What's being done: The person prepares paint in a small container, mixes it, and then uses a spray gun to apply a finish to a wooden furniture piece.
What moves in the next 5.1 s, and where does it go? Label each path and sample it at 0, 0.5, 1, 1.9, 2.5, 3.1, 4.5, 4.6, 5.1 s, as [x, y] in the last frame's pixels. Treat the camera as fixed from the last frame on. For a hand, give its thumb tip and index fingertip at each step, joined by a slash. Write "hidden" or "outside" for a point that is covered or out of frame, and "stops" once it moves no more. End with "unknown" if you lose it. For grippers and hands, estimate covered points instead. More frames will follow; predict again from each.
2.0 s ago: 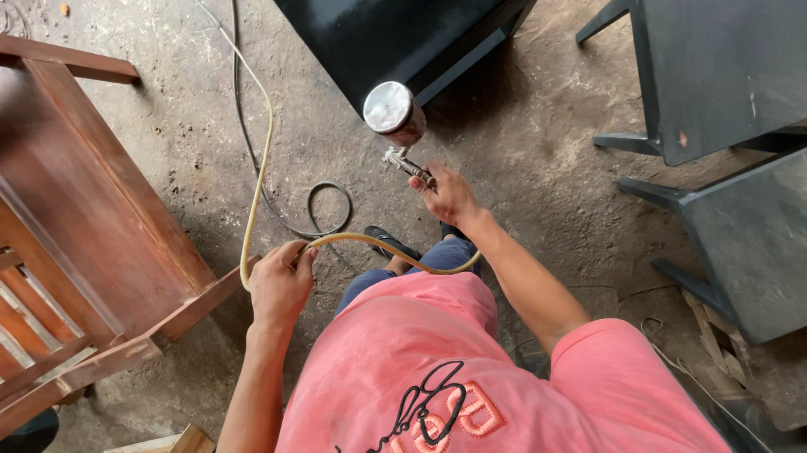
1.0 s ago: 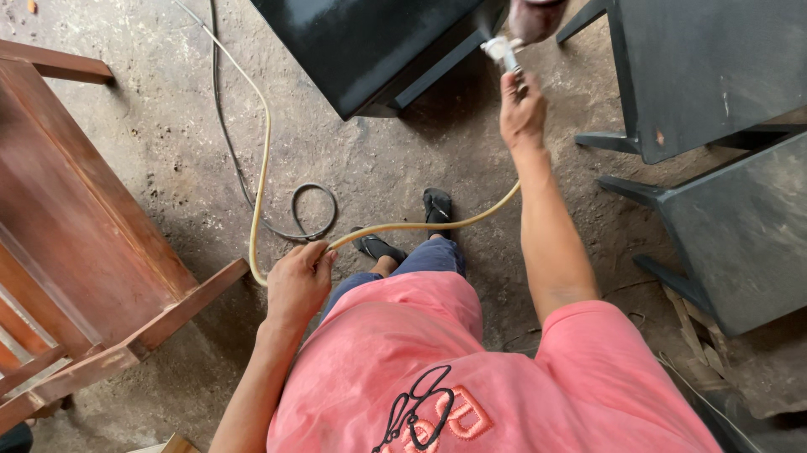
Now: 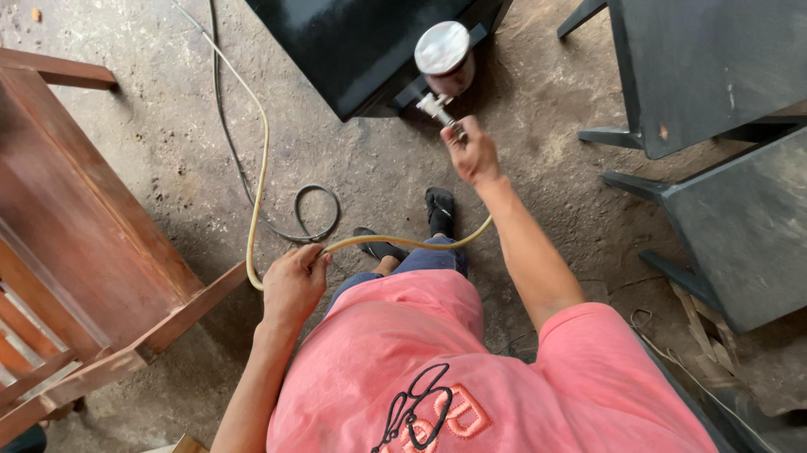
metal spray gun with paint cup: [443, 83] [571, 8] [471, 74] [430, 63] [107, 66] outside outside outside outside
yellow air hose: [343, 243] [366, 232] [347, 237] [277, 244] [159, 274] [100, 68] [95, 11] [91, 6] outside
left hand: [328, 255]/[323, 250] [352, 248]/[348, 242] [332, 246]/[327, 239] [263, 254]/[260, 249] [184, 198]/[175, 161] [19, 83]/[22, 93] outside/[3, 53] outside/[0, 52] outside
right hand: [449, 128]/[458, 136] [567, 21]/[562, 34] [469, 121]/[475, 129] [416, 123]/[420, 118] [128, 135]/[142, 121] [140, 22]/outside outside outside [43, 65]/[11, 11]

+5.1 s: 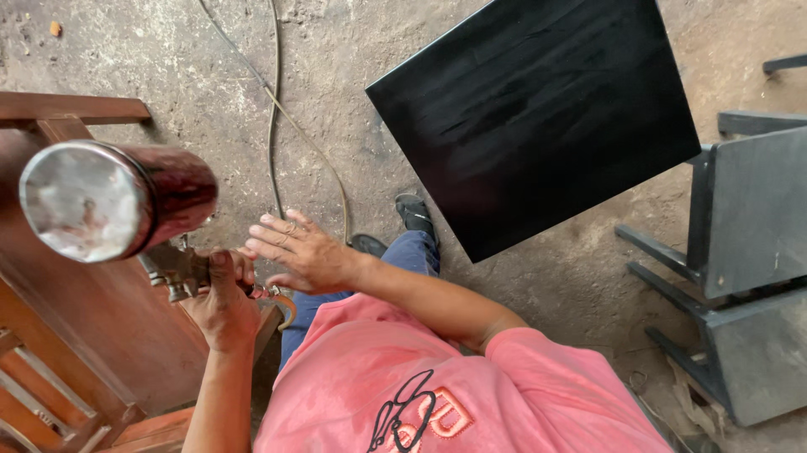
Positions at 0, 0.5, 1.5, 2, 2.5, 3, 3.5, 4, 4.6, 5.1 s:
metal spray gun with paint cup: [158, 229] [59, 102] outside [526, 97] [398, 83] outside outside outside outside outside
yellow air hose: [344, 208] [161, 262] outside outside outside outside outside outside outside outside
left hand: [220, 256]/[221, 266] [73, 186]/[113, 161] outside outside outside outside outside outside unknown
right hand: [270, 278]/[253, 235] [46, 190]/[50, 114] outside [507, 92]/[486, 72] [401, 48]/[395, 34] outside outside outside outside outside

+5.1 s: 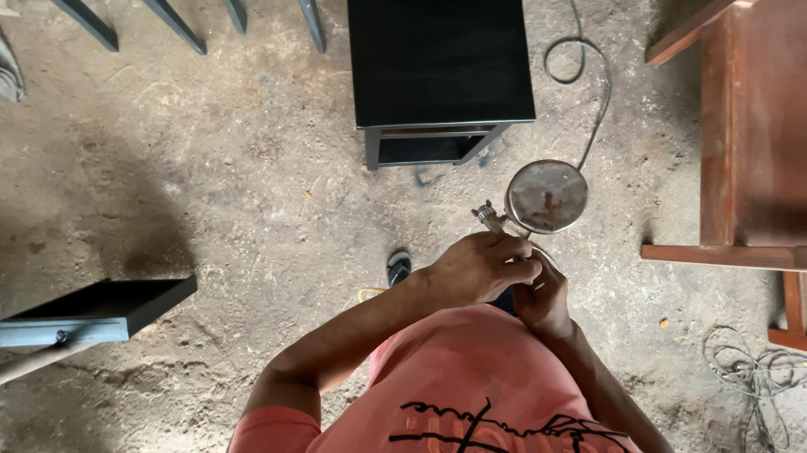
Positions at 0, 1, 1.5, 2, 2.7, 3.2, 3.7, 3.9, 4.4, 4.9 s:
metal spray gun with paint cup: [523, 216] outside outside outside outside outside outside outside outside outside
yellow air hose: [368, 291] [591, 311] [624, 288] [692, 210] [772, 155] [620, 175] [631, 143] [636, 129] [590, 138] [589, 133]
left hand: [519, 280]/[538, 268] [739, 304]/[738, 301] outside outside outside [717, 56]/[704, 52] unknown
right hand: [523, 270]/[516, 253] outside/[806, 264] outside outside outside outside outside outside outside outside/[805, 119]

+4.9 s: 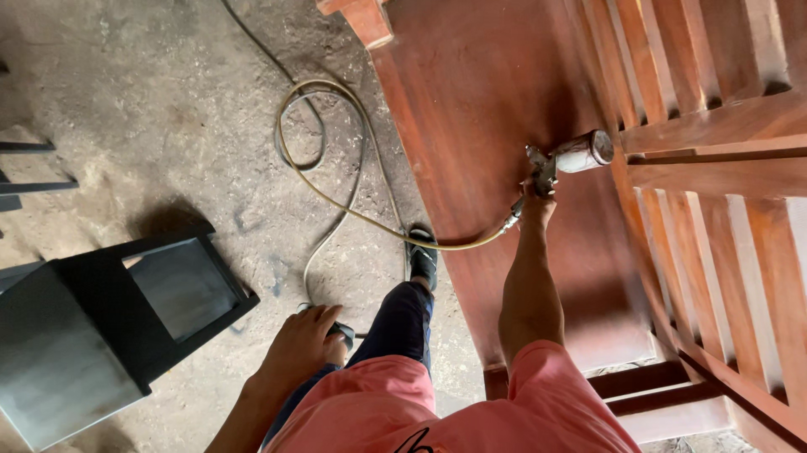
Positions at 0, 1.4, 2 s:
metal spray gun with paint cup: [557, 164] [406, 320] hidden
yellow air hose: [359, 216] [338, 205] [338, 205]
left hand: [339, 338]/[337, 305] [215, 441]/[211, 438] outside
right hand: [526, 174]/[530, 176] [310, 326]/[328, 309] [175, 336]/[185, 325]

